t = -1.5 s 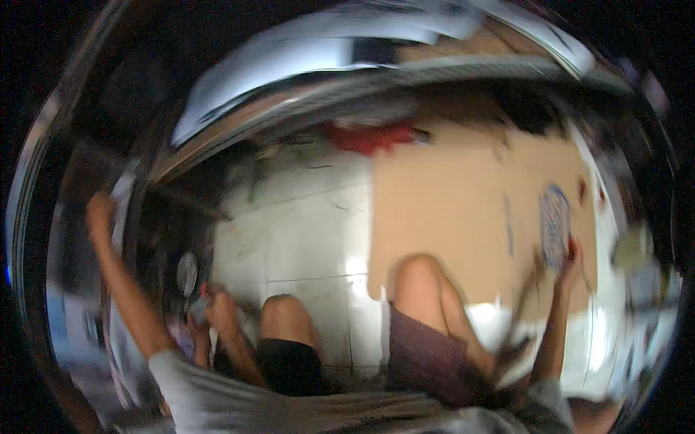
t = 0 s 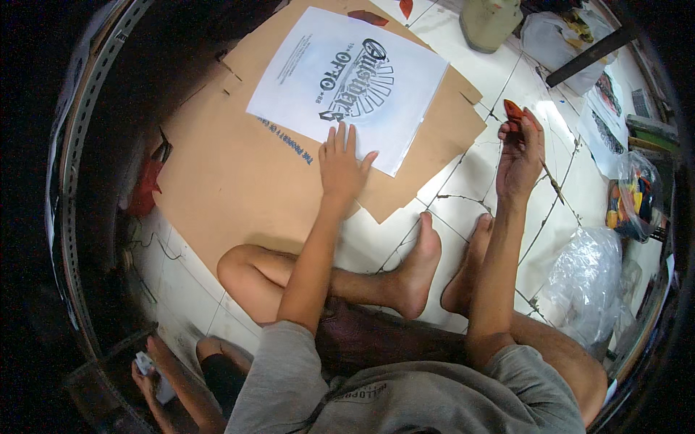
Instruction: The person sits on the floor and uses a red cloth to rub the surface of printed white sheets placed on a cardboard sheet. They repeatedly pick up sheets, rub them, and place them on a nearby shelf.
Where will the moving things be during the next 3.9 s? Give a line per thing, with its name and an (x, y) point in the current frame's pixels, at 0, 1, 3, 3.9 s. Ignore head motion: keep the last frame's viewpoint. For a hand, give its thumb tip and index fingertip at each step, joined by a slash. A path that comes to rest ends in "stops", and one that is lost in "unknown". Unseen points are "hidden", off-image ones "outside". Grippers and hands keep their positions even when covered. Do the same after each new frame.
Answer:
red cloth: (513, 113) (390, 159) (420, 147) (371, 14)
thin paintbrush: (546, 174) (415, 182) (445, 161) hidden
printed white sheet: (347, 91) (322, 125) outside (71, 128)
right hand: (526, 119)/(521, 109) (383, 162)/(386, 157) (406, 144)/(410, 145) (369, 11)/(371, 9)

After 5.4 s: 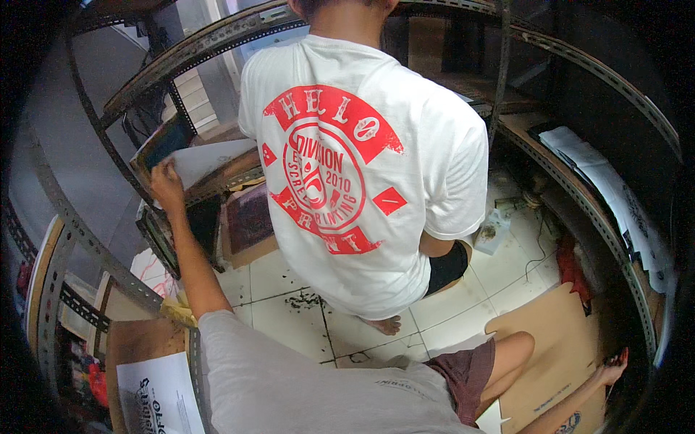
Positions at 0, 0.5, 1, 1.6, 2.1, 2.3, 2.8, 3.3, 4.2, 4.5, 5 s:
red cloth: (622, 357) (630, 353) hidden hidden hidden hidden hidden hidden outside outside outside
thin paintbrush: (611, 385) (609, 395) hidden hidden hidden hidden hidden outside outside outside outside
printed white sheet: (206, 161) (274, 134) (582, 108) (555, 373) outside outside outside (555, 401) (556, 390) (553, 385) (553, 385)

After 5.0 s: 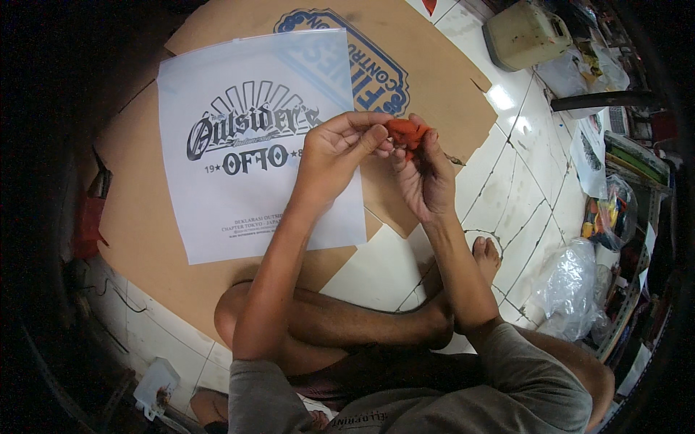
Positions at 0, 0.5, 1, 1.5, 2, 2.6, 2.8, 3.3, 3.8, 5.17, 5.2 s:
red cloth: (405, 132) (400, 137) (394, 142) (374, 122) (357, 139) (356, 144) (355, 144) (395, 99) (377, 106) (496, 192) (514, 221)
thin paintbrush: (448, 157) (443, 171) (444, 169) (430, 140) (408, 155) (407, 156) (405, 157) (438, 116) (432, 118) (526, 211) (541, 228)
left hand: (383, 129)/(388, 114) (378, 131)/(381, 123) (369, 139)/(367, 127) (342, 168)/(322, 107) (333, 169)/(320, 108) (334, 167)/(320, 109) unknown
right hand: (437, 132)/(409, 116) (432, 142)/(407, 124) (414, 145)/(391, 133) (371, 129)/(373, 117) (352, 150)/(355, 139) (352, 145)/(358, 140) (350, 145)/(357, 140) (412, 96)/(407, 92) (388, 97)/(388, 95) (499, 203)/(489, 188) (512, 227)/(502, 213)

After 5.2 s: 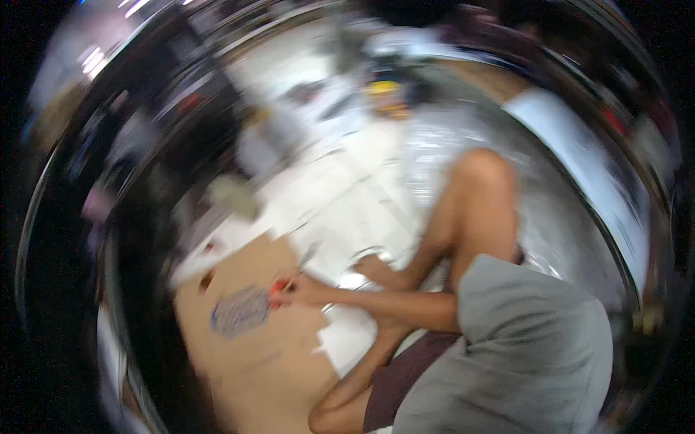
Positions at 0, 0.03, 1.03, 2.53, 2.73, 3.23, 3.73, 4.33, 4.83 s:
red cloth: (279, 290) (286, 290) hidden hidden hidden (356, 295) (344, 269) (334, 279) (328, 294)
thin paintbrush: (305, 261) (309, 259) (597, 204) (407, 376) (394, 371) (342, 258) (352, 237) (350, 246) (337, 253)
printed white sheet: (608, 217) (608, 217) (639, 225) (342, 279) (319, 285) (309, 325) (295, 321) (270, 327) (270, 327)
left hand: (127, 431)/(122, 433) (140, 426)/(133, 429) (273, 197)/(259, 187) (312, 264)/(310, 271) (264, 296)/(266, 295) (268, 371)/(264, 377) (348, 336)/(306, 338) (332, 292)/(325, 288) (321, 304)/(323, 300)
right hand: (282, 292)/(279, 291) (281, 297)/(279, 297) (606, 223)/(607, 219) (386, 358)/(381, 356) (383, 351)/(379, 344) (344, 295)/(343, 303) (336, 248)/(336, 267) (329, 262)/(327, 278) (340, 249)/(326, 228)

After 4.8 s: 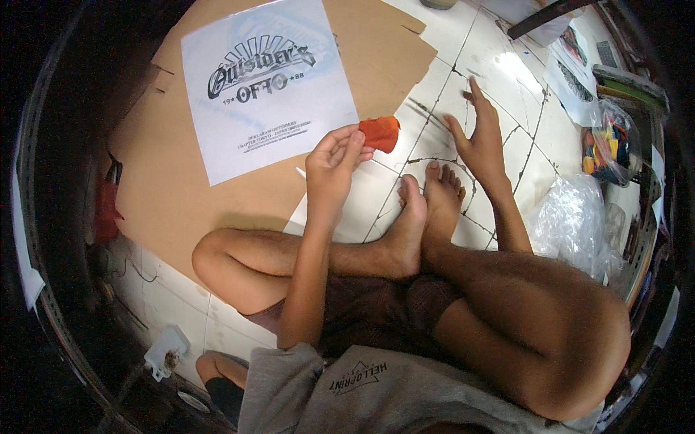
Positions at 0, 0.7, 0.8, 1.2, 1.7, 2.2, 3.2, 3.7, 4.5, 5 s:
red cloth: (379, 133) (402, 145) (397, 150) (405, 152) (398, 139) (352, 105) (389, 66) (423, 89) (334, 85) (314, 104)
printed white sheet: (265, 81) (265, 81) (265, 81) (265, 81) (265, 81) (265, 81) (264, 90) (266, 89) (249, 93) (244, 98)
left hand: (360, 133)/(362, 129) (364, 159)/(384, 153) (367, 169)/(379, 170) (390, 172)/(394, 159) (393, 164)/(388, 138) (343, 145)/(318, 81) (319, 169)/(326, 112) (324, 129)/(282, 84) (278, 149)/(277, 97) (296, 135)/(277, 75)
right hand: (445, 117)/(463, 86) (421, 173)/(435, 177) (425, 171)/(432, 170) (426, 162)/(421, 141) (399, 145)/(398, 128) (360, 124)/(344, 106) (396, 57)/(379, 56) (434, 71)/(408, 68) (338, 98)/(328, 83) (329, 120)/(307, 105)

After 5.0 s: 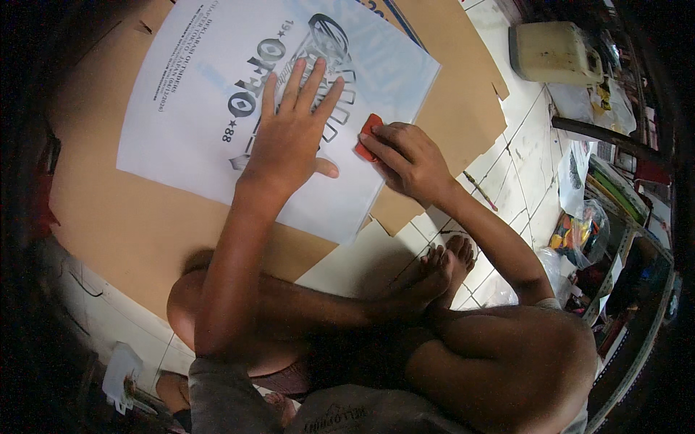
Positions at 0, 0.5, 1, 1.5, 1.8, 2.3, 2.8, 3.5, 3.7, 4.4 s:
red cloth: (370, 138) (374, 130) (368, 127) (364, 129) (365, 131) (367, 126) (445, 155) (451, 171) (453, 170) (475, 156)
right hand: (378, 161)/(366, 139) (377, 148)/(371, 124) (373, 148)/(360, 132) (372, 151)/(359, 127) (371, 151)/(358, 126) (375, 144)/(366, 125) (460, 147)/(442, 137) (481, 189)/(488, 164) (488, 159)/(465, 130) (460, 152)/(469, 128)

